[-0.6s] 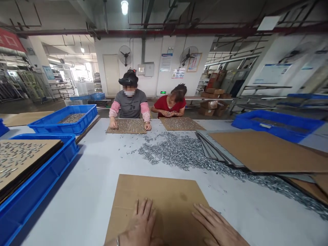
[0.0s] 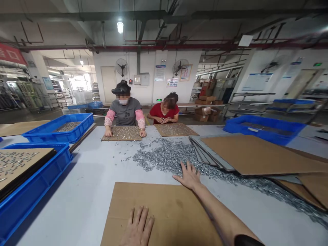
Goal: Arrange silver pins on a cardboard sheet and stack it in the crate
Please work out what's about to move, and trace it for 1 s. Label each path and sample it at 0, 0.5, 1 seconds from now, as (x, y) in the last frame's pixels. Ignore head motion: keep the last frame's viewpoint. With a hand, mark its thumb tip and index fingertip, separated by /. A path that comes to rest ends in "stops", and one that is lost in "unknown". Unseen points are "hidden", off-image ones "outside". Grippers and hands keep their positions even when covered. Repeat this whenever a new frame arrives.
left hand: outside/(154, 219) outside/(157, 222) outside/(161, 222)
right hand: (175, 175)/(182, 164) (173, 165)/(174, 160) (174, 166)/(177, 166)

